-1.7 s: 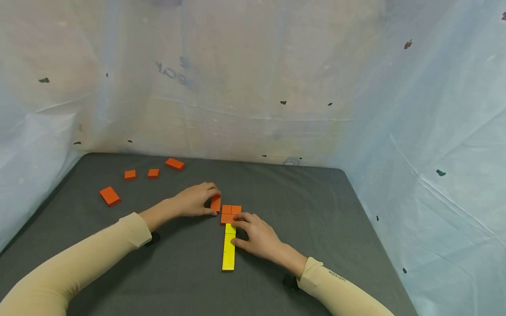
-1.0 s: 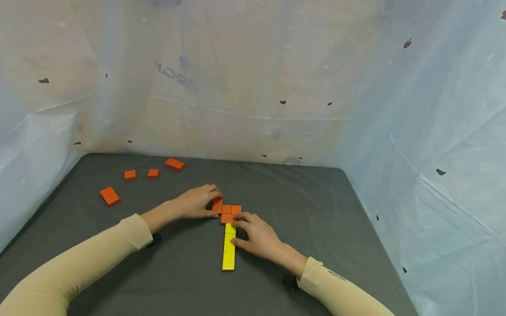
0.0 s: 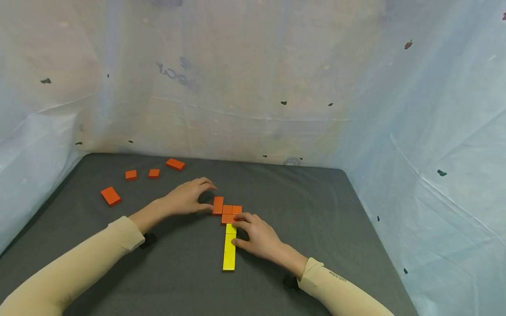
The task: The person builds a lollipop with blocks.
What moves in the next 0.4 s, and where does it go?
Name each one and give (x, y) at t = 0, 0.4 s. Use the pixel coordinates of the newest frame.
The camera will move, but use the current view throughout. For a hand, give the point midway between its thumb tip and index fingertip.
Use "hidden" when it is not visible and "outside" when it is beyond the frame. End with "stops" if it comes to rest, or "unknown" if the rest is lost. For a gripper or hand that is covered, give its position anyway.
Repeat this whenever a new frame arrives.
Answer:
left hand: (210, 200) (176, 187)

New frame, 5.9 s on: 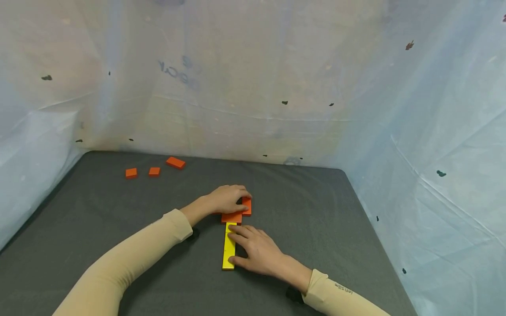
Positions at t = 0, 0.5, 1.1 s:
left hand: (247, 205) (244, 200) (197, 175)

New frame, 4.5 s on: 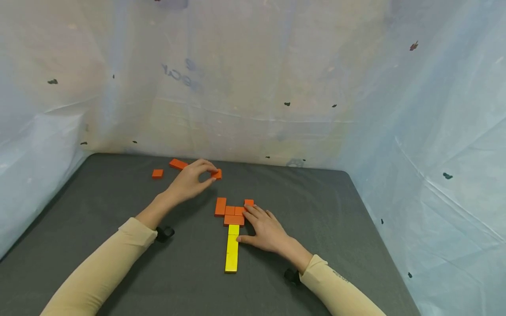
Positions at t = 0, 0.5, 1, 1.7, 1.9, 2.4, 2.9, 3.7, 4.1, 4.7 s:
small orange square block: (217, 174) (230, 193) (232, 199) stops
left hand: (212, 178) (227, 196) (230, 202) (231, 204) (231, 204) (231, 204) (222, 204) (215, 198) (187, 174) (158, 170)

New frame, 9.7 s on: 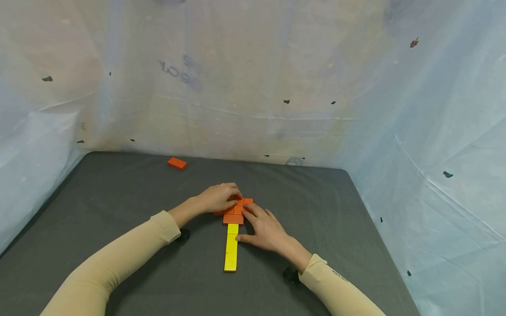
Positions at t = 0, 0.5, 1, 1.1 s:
left hand: (236, 203) (233, 200) (221, 206) unknown

